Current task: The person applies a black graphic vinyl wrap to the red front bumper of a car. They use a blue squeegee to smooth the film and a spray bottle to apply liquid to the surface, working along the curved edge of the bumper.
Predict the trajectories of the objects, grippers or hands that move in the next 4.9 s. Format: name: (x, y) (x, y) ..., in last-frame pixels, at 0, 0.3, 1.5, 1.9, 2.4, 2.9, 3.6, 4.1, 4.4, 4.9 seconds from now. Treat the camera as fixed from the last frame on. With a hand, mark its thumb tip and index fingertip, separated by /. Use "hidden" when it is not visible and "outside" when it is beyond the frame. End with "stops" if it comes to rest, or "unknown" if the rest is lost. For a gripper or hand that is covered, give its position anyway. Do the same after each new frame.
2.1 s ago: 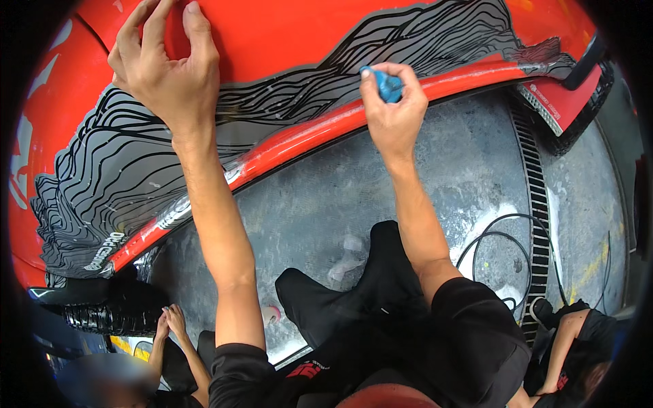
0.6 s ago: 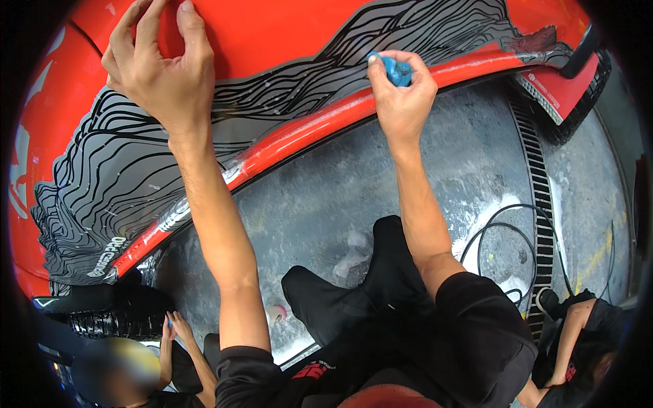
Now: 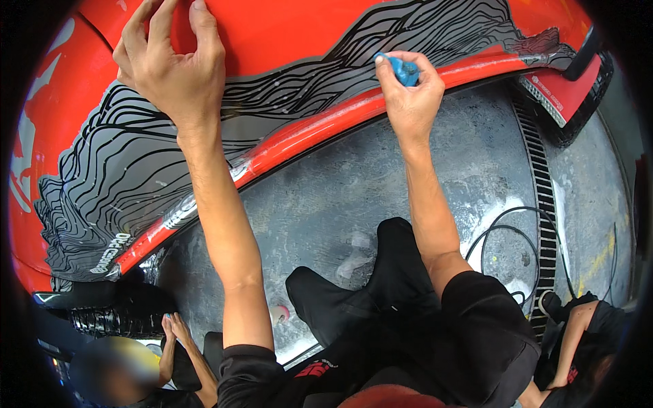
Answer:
blue clay-like squeegee: (402, 70) (395, 74) (402, 69) (407, 70) (409, 171) (389, 161) (393, 179) (395, 188) (382, 191) (367, 203)
spray bottle with purple trigger: (278, 314) (278, 314) (278, 314) (278, 314) (278, 314) (278, 314) (278, 314) (270, 338) (281, 343) (296, 285)
left hand: outside (204, 2)/outside (191, 10)/outside (199, 4)/outside (205, 5)/outside (194, 114)/(184, 100) (246, 324)/(229, 332) (262, 309)/(260, 315) (260, 309)/(254, 313) (265, 240)/(261, 247)
right hand: (376, 59)/(383, 64) (374, 60)/(381, 65) (374, 61)/(381, 63) (379, 54)/(386, 57) (411, 153)/(404, 155) (384, 152)/(381, 155) (360, 165)/(360, 168) (388, 183)/(392, 185) (375, 188)/(379, 190) (355, 202)/(361, 203)

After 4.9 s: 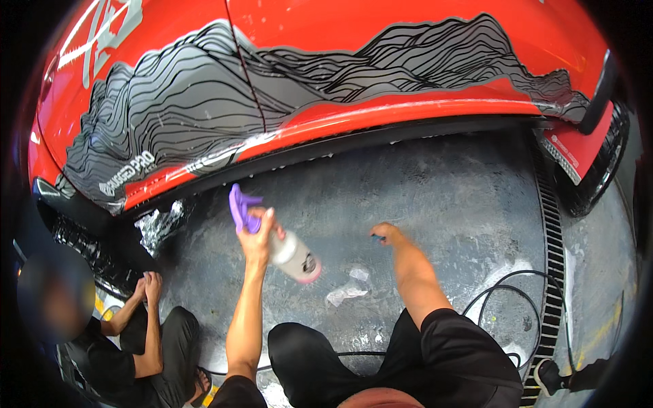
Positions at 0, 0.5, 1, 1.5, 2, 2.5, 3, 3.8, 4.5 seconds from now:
blue clay-like squeegee: (379, 238) (356, 228) hidden hidden hidden (377, 232) (370, 238) (375, 241) (371, 245)
spray bottle with purple trigger: (283, 247) (384, 188) (389, 185) (392, 190) (398, 195) (359, 169) (295, 178) (303, 188) (277, 193)
left hand: (270, 210)/(265, 217) (404, 144)/(396, 148) (407, 127)/(399, 142) (400, 138)/(406, 130) (409, 137)/(419, 147) (321, 97)/(360, 106) (258, 99)/(298, 116) (298, 119)/(313, 118) (272, 125)/(287, 132)
right hand: (367, 233)/(373, 236) (358, 163)/(355, 166) (381, 166)/(380, 165) (370, 175)/(382, 156) (396, 169)/(388, 177) (362, 230)/(370, 228) (356, 237)/(367, 238) (362, 242)/(371, 242) (359, 239)/(363, 244)

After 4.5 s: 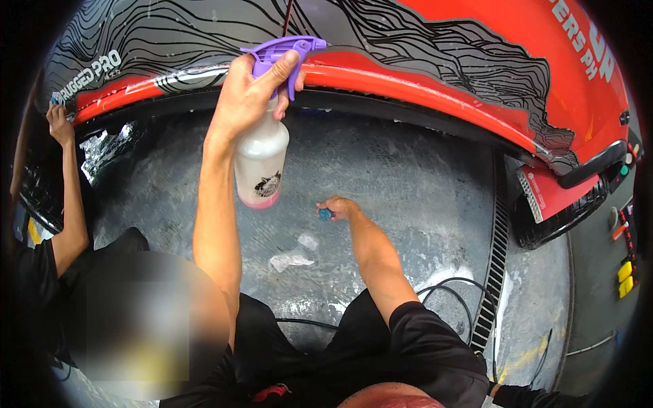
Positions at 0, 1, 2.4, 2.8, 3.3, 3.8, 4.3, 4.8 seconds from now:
blue clay-like squeegee: (325, 214) hidden (293, 162) (277, 149) (315, 74) (351, 76) (350, 67) (368, 62)
spray bottle with purple trigger: (263, 138) (187, 255) (186, 265) stops
left hand: (298, 52)/(305, 68) (168, 217)/(166, 218) (183, 282)/(161, 283) (203, 183)/(198, 179) (320, 42)/(317, 34) (346, 71)/(345, 54) (330, 56)/(331, 51) (338, 57)/(336, 49)
right hand: (314, 205)/(317, 212) (321, 187)/(321, 192) (281, 163)/(284, 162) (264, 152)/(264, 151) (294, 69)/(293, 68) (379, 43)/(356, 38) (330, 55)/(351, 44) (369, 53)/(373, 56)

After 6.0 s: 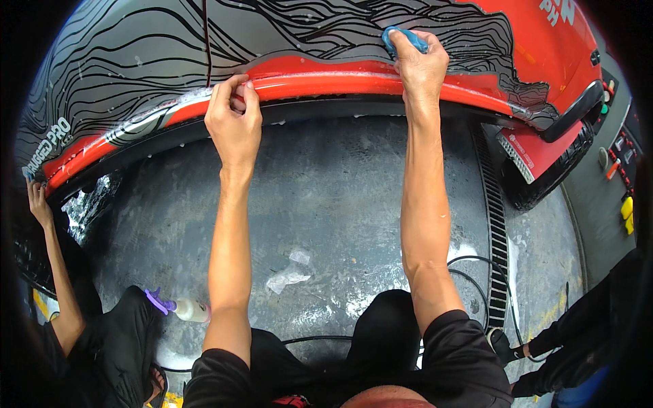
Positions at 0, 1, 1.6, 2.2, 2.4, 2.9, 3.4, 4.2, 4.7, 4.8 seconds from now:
blue clay-like squeegee: (405, 42) (396, 33) (406, 33) (417, 26) (419, 26) (418, 23) (407, 23) (386, 27) (368, 23) (382, 26)
left hand: (250, 81)/(246, 75) (263, 84)/(256, 76) (270, 89)/(259, 79) stops
right hand: (399, 30)/(407, 34) (384, 23)/(397, 26) (394, 21)/(408, 24) (408, 14)/(416, 20) (411, 14)/(417, 20) (407, 11)/(418, 18) (381, 11)/(394, 18) (372, 18)/(382, 22) (353, 16)/(363, 20) (358, 15)/(368, 20)

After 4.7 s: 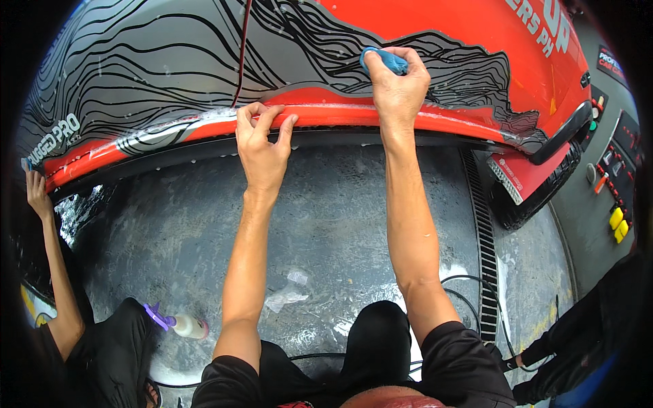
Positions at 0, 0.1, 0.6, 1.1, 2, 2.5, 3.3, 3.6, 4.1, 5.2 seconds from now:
blue clay-like squeegee: (388, 61) (400, 65) (353, 53) (353, 55) (306, 14) outside outside outside (364, 52) (318, 98)
left hand: (293, 117)/(282, 106) (294, 117)/(283, 106) (296, 120)/(285, 108) (293, 120)/(285, 106) (284, 121)/(273, 108) (283, 121)/(273, 110) (282, 118)/(274, 108) (279, 118)/(271, 110) (267, 110)/(255, 90) (270, 126)/(254, 89)
right hand: (375, 54)/(383, 58) (380, 54)/(388, 58) (339, 45)/(351, 48) (340, 43)/(352, 48) (277, 5)/(294, 6) outside outside outside (344, 35)/(356, 40) (309, 84)/(319, 87)

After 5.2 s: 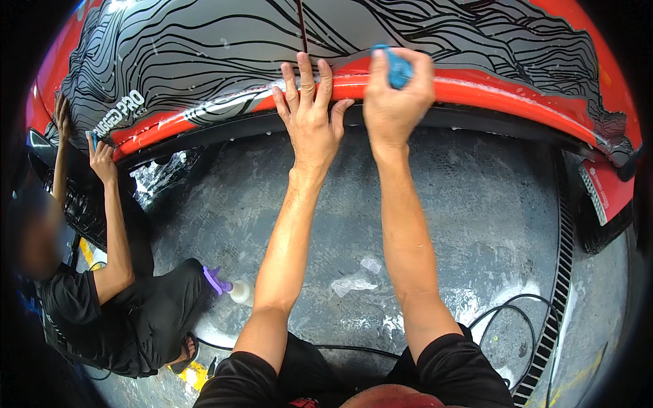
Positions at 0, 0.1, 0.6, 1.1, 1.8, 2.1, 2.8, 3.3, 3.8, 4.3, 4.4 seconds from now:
blue clay-like squeegee: (395, 67) (394, 66) (408, 63) (386, 59) (392, 49) (371, 47) (346, 53) (368, 40) (362, 28) (349, 11) (359, 16)
right hand: (383, 52)/(394, 56) (378, 51)/(390, 55) (381, 45)/(393, 53) (380, 42)/(392, 47) (361, 35)/(373, 38) (360, 33)/(373, 35) (332, 41)/(344, 42) (342, 25)/(354, 30) (342, 21)/(357, 25) (333, 6)/(348, 9) (331, 5)/(347, 8)

